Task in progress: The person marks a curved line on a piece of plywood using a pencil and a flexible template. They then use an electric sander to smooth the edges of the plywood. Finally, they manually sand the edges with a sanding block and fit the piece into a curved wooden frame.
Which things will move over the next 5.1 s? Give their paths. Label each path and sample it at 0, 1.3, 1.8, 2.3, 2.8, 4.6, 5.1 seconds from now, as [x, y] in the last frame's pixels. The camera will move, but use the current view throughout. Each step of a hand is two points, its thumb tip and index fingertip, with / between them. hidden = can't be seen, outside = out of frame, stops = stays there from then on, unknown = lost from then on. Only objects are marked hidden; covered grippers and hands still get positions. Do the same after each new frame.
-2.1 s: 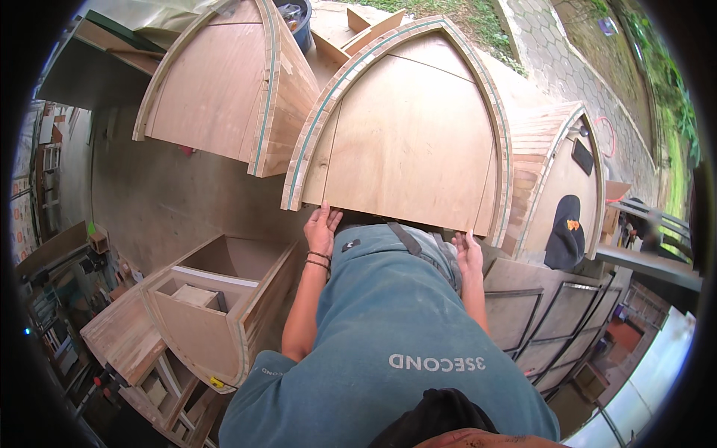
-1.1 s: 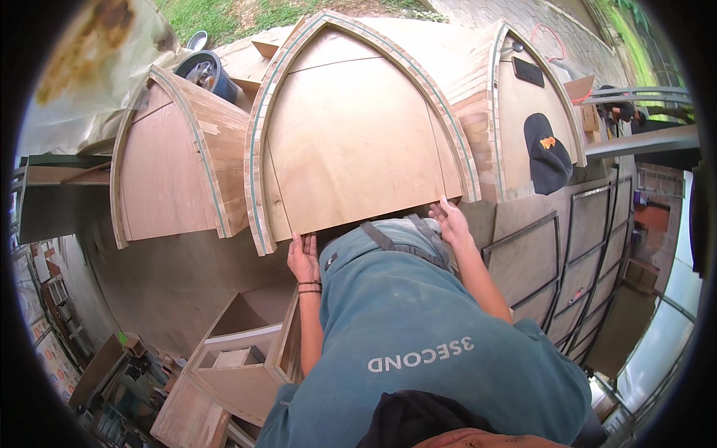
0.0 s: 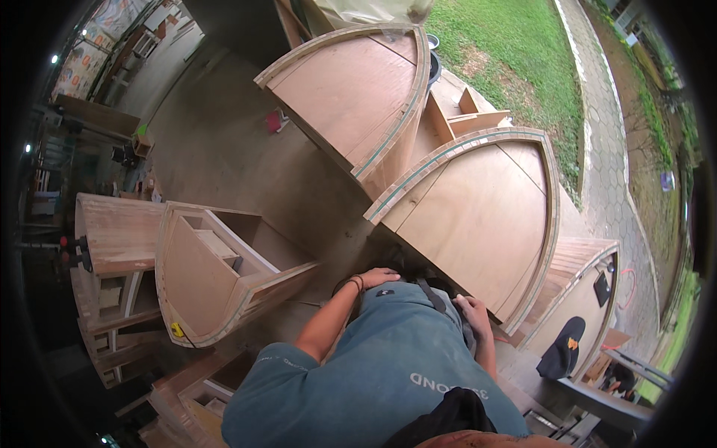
left hand: [399, 275]/[397, 274] [343, 249]/[340, 254] [310, 220]/[308, 226] [293, 165]/[289, 162] [302, 160]/[310, 158] [377, 286]/[384, 283] [508, 352]/[511, 346]
right hand: [459, 297]/[454, 303] [312, 177]/[320, 184] [268, 163]/[276, 166] [307, 95]/[311, 100] [336, 172]/[337, 178] [324, 335]/[314, 332] [410, 382]/[399, 380]

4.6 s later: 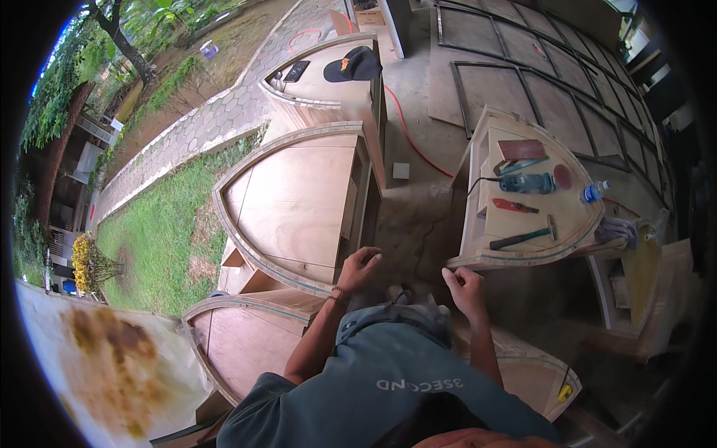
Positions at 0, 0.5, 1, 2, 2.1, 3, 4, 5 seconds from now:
black cap with orange logo: [354, 65] [354, 65] [355, 64] [293, 200] stops
black smartphone: [296, 71] [296, 71] [296, 71] [295, 82] [295, 84] [331, 164] stops
arch-shaped plywood panel: [319, 76] [319, 76] [319, 76] [319, 76] [319, 76] [319, 76] [319, 76] [340, 83]
left hand: [380, 257]/[378, 252] [374, 112]/[371, 114] [367, 69]/[361, 68] [338, 180]/[337, 189] [357, 181]/[357, 190] [357, 216]/[365, 228] [353, 130]/[354, 132] [373, 118]/[377, 120]
right hand: [448, 272]/[455, 282] [445, 170]/[451, 180] [413, 91]/[418, 96] [302, 78]/[287, 78] [304, 78]/[288, 78] [341, 151]/[319, 163] [332, 84]/[327, 85] [378, 58]/[380, 61]

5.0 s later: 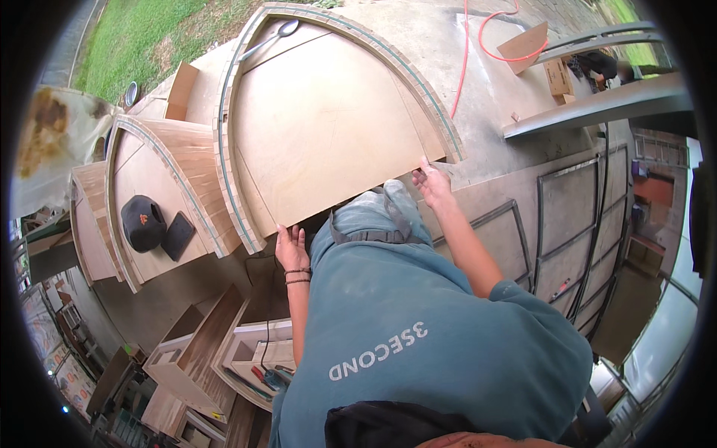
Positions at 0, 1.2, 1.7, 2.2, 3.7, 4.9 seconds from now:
arch-shaped plywood panel: [330, 129] [321, 127] [318, 128] [318, 127] [321, 128] [315, 127]
left hand: [278, 225]/[286, 222] [281, 230]/[289, 227] [284, 231]/[294, 226] [284, 232]/[294, 227] [289, 211]/[299, 204] [288, 209]/[298, 202]

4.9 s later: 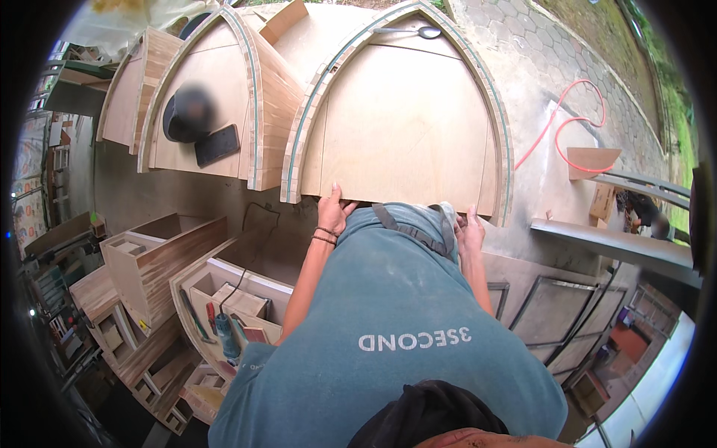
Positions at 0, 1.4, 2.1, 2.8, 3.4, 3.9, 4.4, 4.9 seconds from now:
dark green pencil: hidden hidden hidden hidden hidden [585, 281] [477, 217] [510, 227]
left hand: [335, 183]/[344, 182] [337, 182]/[348, 189] [375, 226]/[367, 226] [358, 215]/[354, 218] [348, 224]/[343, 221] [345, 195]/[342, 187] [350, 151]/[344, 131] [353, 133]/[352, 108]
right hand: [473, 206]/[465, 210] [471, 205]/[463, 211] [470, 202]/[457, 215] [449, 207]/[447, 207] [569, 400]/[587, 382] [566, 260]/[585, 251] [468, 205]/[467, 201] [506, 212]/[504, 208]

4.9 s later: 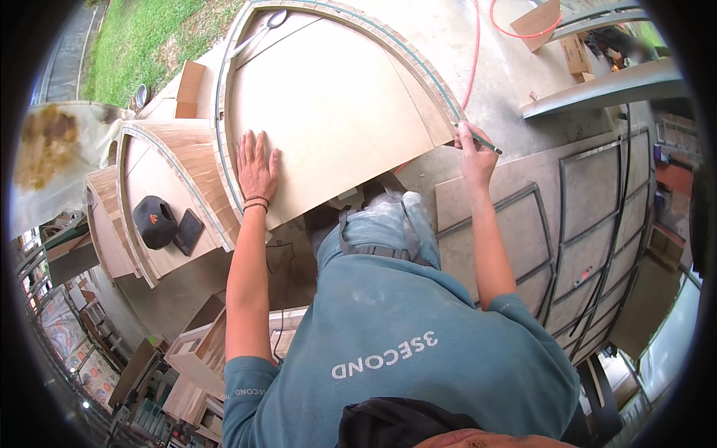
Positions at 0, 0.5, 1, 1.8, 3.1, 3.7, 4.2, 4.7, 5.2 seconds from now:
dark green pencil: [478, 139] [397, 146] [347, 114] stops
right hand: [463, 126]/[461, 123] [389, 139]/[384, 127] [345, 115]/[335, 97] [350, 115]/[340, 99] stops

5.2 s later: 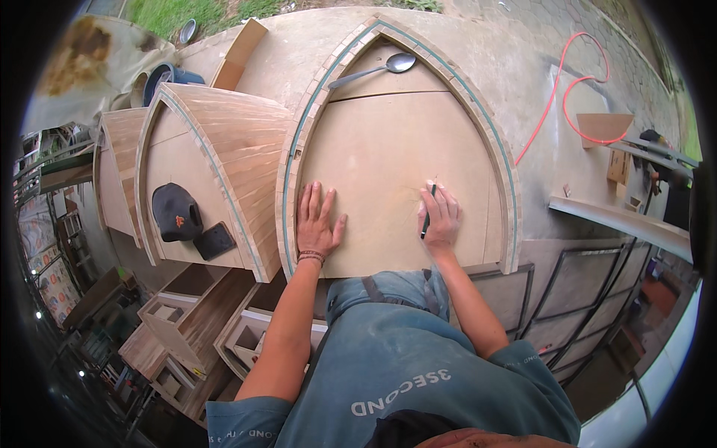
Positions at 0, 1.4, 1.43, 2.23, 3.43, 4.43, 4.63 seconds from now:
left hand: [342, 216]/[332, 189] [339, 208]/[330, 185] [339, 208]/[331, 184] [305, 178]/[273, 160] [304, 180]/[278, 163] stops

